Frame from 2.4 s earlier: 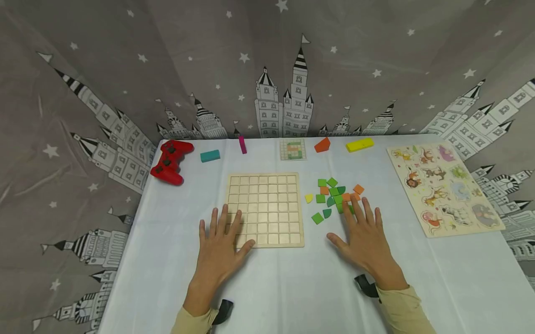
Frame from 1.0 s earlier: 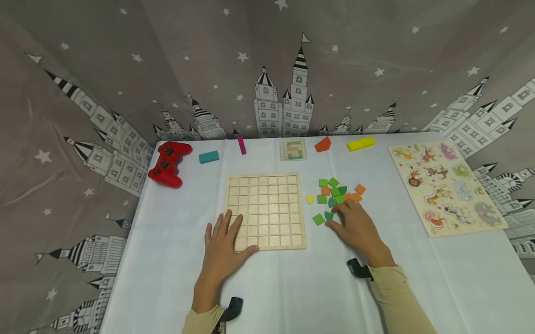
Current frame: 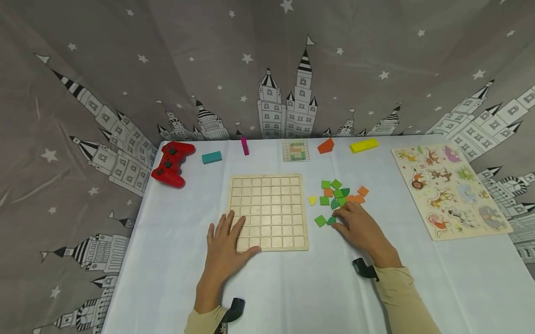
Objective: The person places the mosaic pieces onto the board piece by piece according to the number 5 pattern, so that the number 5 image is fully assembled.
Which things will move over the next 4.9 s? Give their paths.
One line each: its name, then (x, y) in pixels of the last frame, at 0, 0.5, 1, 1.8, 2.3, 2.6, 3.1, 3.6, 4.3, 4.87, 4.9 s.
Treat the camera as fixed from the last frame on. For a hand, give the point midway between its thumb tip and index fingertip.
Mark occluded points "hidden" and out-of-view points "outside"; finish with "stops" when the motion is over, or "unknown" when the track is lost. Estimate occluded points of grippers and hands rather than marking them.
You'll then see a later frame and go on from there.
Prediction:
dark green quarter-circle tile: (332, 221) (311, 208) (262, 194) (256, 192) stops
orange square tile: (363, 191) (363, 191) (363, 191) (363, 191) (363, 191) (363, 191) (363, 191) (363, 190) (339, 190) (257, 201) (257, 201)
right hand: (323, 221) (301, 208) (253, 192) (247, 191) (260, 189) (301, 189) (358, 193) (355, 192) (328, 190) (247, 200) (247, 200)

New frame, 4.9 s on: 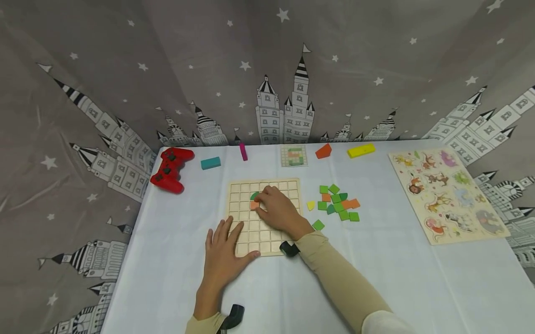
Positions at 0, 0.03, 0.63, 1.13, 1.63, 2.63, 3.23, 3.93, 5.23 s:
orange square tile: (354, 203) (354, 203) (354, 203) (354, 203) (353, 202) (351, 201) (264, 214) (254, 215) (254, 215)
right hand: (245, 204) (245, 204) (245, 205) (259, 201) unknown

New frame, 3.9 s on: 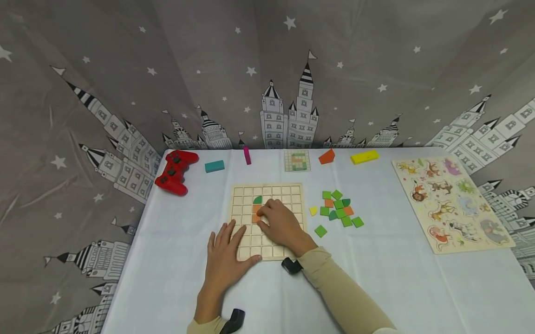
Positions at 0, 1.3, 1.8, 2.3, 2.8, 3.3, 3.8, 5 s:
orange square tile: (349, 211) hidden (356, 209) (356, 206) (351, 203) (278, 214) (266, 218) (267, 219)
right hand: (248, 219) (332, 209) (346, 209) (347, 206) (341, 204) (270, 213) (257, 217) (320, 202)

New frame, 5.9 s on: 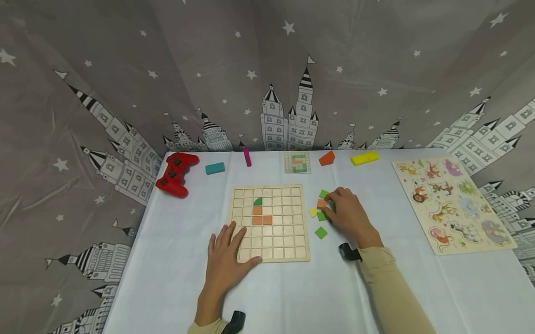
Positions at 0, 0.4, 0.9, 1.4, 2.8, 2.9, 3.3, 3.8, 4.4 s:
orange square tile: (322, 204) (283, 218) (278, 219) stops
light green square tile: (360, 221) (360, 221) (360, 221) (360, 221) (361, 221) (361, 221) (362, 224) (338, 209) (275, 200)
right hand: (312, 205) (277, 217) (269, 220) (267, 220) (350, 223) (350, 224) (352, 224) (325, 210) (264, 200)

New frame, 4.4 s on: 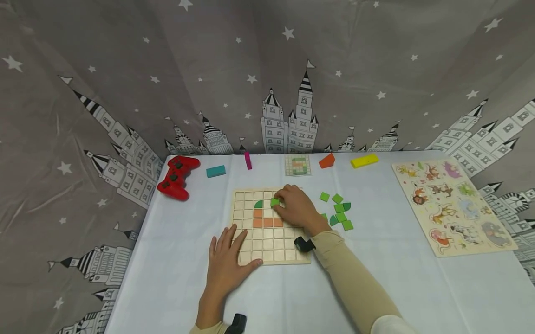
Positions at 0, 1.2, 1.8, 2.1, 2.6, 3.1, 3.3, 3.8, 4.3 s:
light green square tile: (324, 197) (324, 197) (324, 197) (325, 197) (325, 196) (301, 199) (284, 202) (277, 203) (277, 203)
right hand: (265, 203) (262, 203) (305, 195) (316, 197) (316, 196) (291, 199) (275, 202) (268, 203) (269, 202)

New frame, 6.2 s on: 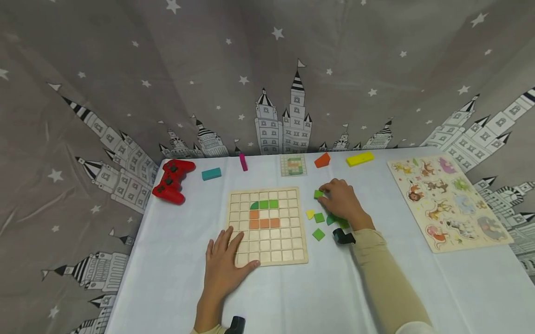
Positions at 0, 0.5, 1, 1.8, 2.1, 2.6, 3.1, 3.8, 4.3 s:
light green square tile: (318, 194) (286, 202) stops
yellow quarter-circle tile: (310, 214) (310, 214) (310, 214) (310, 214) (310, 214) (311, 214) (313, 211) (291, 220) (285, 222)
right hand: (308, 195) (276, 202) (273, 202) (283, 202) (301, 205) (300, 214) (302, 211) (280, 219) (274, 222)

